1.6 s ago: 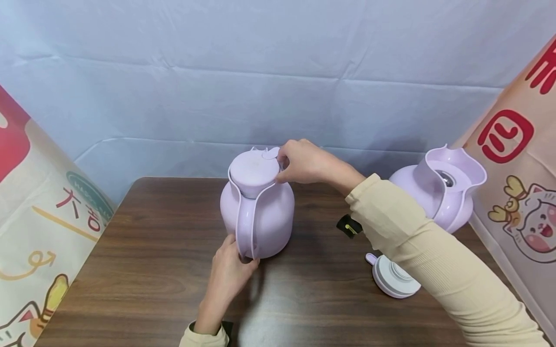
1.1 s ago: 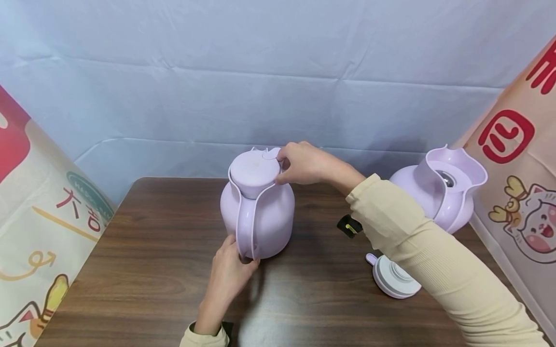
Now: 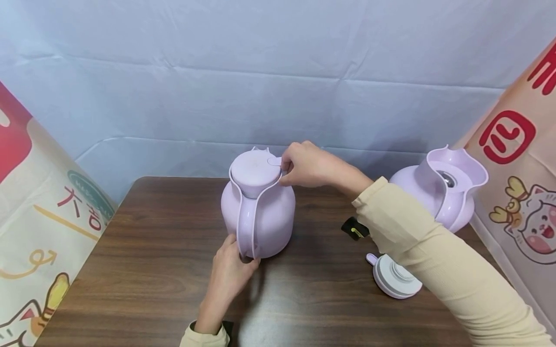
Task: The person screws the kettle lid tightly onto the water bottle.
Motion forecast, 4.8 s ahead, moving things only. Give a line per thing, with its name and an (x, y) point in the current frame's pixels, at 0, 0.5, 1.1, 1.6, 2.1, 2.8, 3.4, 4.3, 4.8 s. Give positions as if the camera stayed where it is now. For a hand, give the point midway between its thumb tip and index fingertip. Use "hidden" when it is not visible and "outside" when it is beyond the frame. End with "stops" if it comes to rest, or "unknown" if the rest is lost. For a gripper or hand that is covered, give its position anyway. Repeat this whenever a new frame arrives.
right hand: (294, 179) (306, 167) (297, 166) (294, 167) (293, 171) (293, 175) (290, 181) (288, 182) (284, 184)

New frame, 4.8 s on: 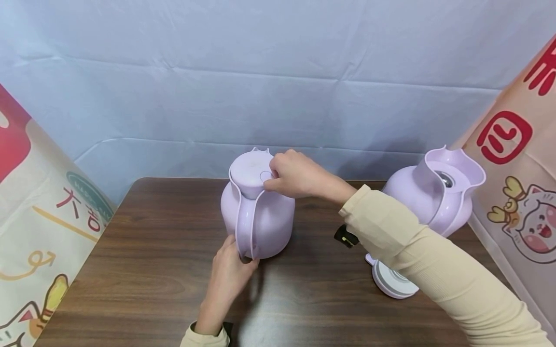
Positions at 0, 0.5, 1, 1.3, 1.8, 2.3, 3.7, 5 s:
right hand: (283, 184) (280, 185) (278, 185) (278, 186) (285, 196) (299, 213) (293, 237) (285, 228)

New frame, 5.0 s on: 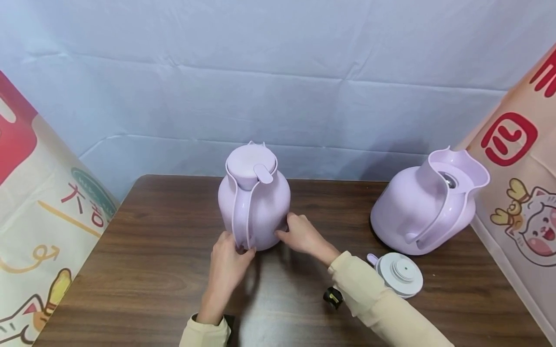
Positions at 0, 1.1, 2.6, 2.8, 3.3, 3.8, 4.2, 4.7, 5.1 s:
lilac thermos jug: (254, 207) (247, 192) (244, 181) (244, 179) stops
lilac jug lid with lever: (251, 162) (243, 148) (239, 136) (239, 134) stops
left hand: (255, 246) (250, 225) (250, 211) (250, 208) (248, 204) (249, 203) (248, 205) (251, 218) (266, 235)
right hand: (287, 227) (277, 211) (291, 226) (294, 229) (302, 239) (309, 243) (310, 245) (315, 248) (319, 253)

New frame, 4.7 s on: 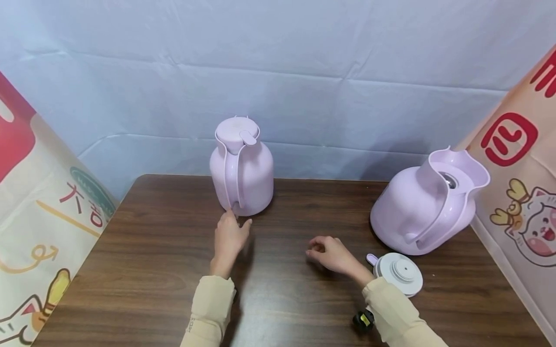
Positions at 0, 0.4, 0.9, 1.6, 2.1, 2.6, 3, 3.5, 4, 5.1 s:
left hand: (250, 217) (265, 235) (278, 257) (287, 268) (294, 269) (298, 272) (303, 273) (307, 277) (304, 283) (289, 280)
right hand: (315, 248) (319, 253) (324, 259) (346, 252) (378, 253) (401, 258) (420, 259) (427, 252) (427, 247) (427, 245)

